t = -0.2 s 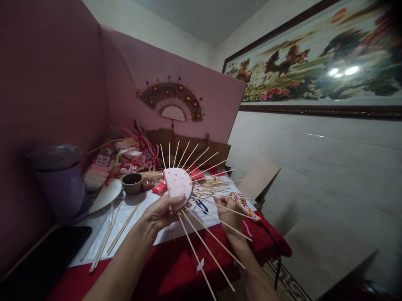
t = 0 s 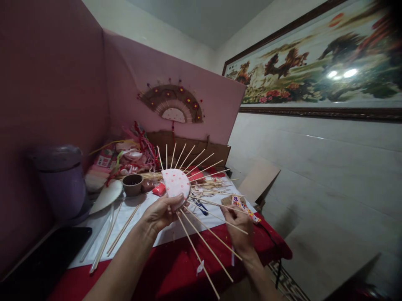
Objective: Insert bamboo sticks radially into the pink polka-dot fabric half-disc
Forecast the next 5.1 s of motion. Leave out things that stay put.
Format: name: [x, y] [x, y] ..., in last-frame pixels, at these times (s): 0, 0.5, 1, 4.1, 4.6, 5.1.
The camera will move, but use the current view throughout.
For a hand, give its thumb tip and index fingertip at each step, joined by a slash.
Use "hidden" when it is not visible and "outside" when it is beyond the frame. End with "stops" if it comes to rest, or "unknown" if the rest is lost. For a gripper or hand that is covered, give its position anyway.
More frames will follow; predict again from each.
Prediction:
pink polka-dot half-disc with bamboo sticks: [177, 186] [175, 186] [172, 185] [175, 185] [166, 184] [165, 184]
left hand: [185, 197]/[184, 194] [184, 197]/[182, 194] [181, 194]/[181, 193] [181, 187]/[187, 188] [170, 184]/[178, 184] [170, 187]/[183, 196]
right hand: [223, 206]/[224, 212] [237, 233]/[237, 235] [242, 226]/[242, 233] unknown

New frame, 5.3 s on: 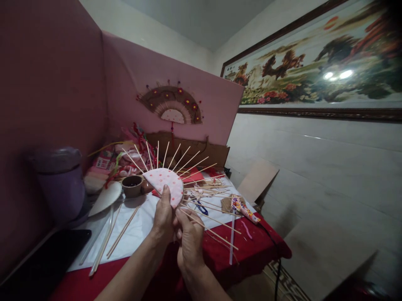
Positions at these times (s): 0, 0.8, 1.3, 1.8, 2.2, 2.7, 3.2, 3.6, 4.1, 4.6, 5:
pink polka-dot half-disc with bamboo sticks: [166, 185] [169, 185] [179, 185] [180, 190] [183, 192] [179, 189] [182, 191] [180, 191] [183, 199] [182, 197] [184, 200]
left hand: [170, 188]/[182, 195] [173, 187]/[184, 187] [180, 188]/[186, 185] [185, 198]/[188, 192] [189, 198]/[193, 196] [185, 196]/[186, 191] [187, 198]/[189, 195] [184, 195]/[187, 193] [186, 197]/[195, 196] [186, 198]/[190, 195] [187, 197]/[196, 197]
right hand: [178, 208]/[180, 215] [178, 218]/[182, 204] [195, 204]/[190, 195] [200, 201]/[198, 210] [211, 194]/[207, 198] [232, 201]/[230, 213] [259, 209]/[264, 214] [244, 197]/[246, 203] [209, 191]/[210, 196] [212, 194]/[214, 197] [213, 197]/[213, 199]

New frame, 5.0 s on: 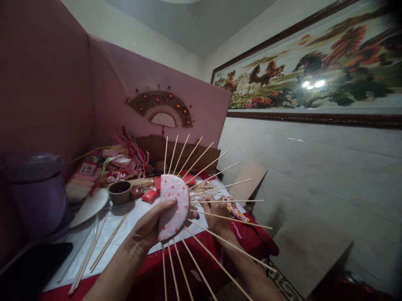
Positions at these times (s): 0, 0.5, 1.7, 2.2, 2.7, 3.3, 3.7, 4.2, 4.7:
pink polka-dot half-disc with bamboo sticks: [174, 205] [171, 204] [169, 203] [163, 199] [161, 200] [166, 205] [166, 206] [165, 209] [167, 215]
left hand: [177, 201]/[186, 201] [173, 199]/[181, 195] [174, 202]/[179, 200] [169, 197]/[172, 194] [166, 198]/[171, 193] [171, 204]/[178, 204] [170, 204]/[177, 204] [169, 201]/[175, 201] [171, 201]/[180, 202]
right hand: [204, 200]/[205, 202] [208, 195]/[209, 199] [242, 185]/[243, 185] [234, 198]/[232, 201] [243, 207]/[242, 213] [249, 194]/[249, 199] [230, 194]/[230, 197] [199, 206]/[201, 211] [198, 196]/[200, 201]

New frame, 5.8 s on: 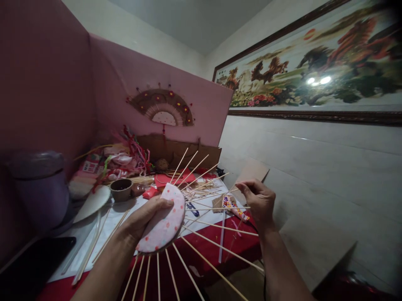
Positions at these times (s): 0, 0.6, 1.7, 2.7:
pink polka-dot half-disc with bamboo sticks: [165, 219] [163, 221] [161, 225] [163, 231]
right hand: [238, 183]/[239, 187] [203, 191]/[208, 199] [188, 194]/[193, 201] [235, 168]/[235, 167]

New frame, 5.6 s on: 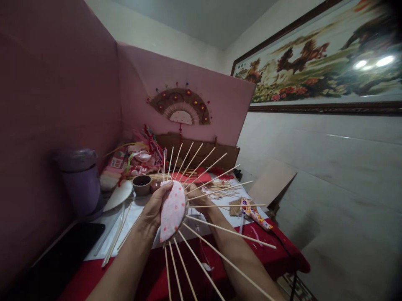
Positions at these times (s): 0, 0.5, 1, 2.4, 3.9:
pink polka-dot half-disc with bamboo sticks: [173, 210] [171, 211] [169, 208] [174, 212] [169, 200]
left hand: [174, 185]/[176, 184] [175, 188]/[181, 186] [171, 185]/[175, 185] [178, 187]/[181, 188] [175, 177]/[175, 177]

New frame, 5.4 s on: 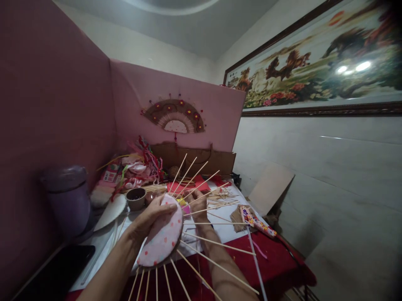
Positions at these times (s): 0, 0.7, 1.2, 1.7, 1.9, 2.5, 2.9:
pink polka-dot half-disc with bamboo sticks: [163, 232] [163, 238] [160, 239] [158, 244] [156, 244] [158, 245] [159, 246]
left hand: [177, 206]/[176, 202] [178, 213]/[178, 209] [177, 213]/[175, 210] [177, 215]/[174, 211] [176, 217]/[175, 211] stops

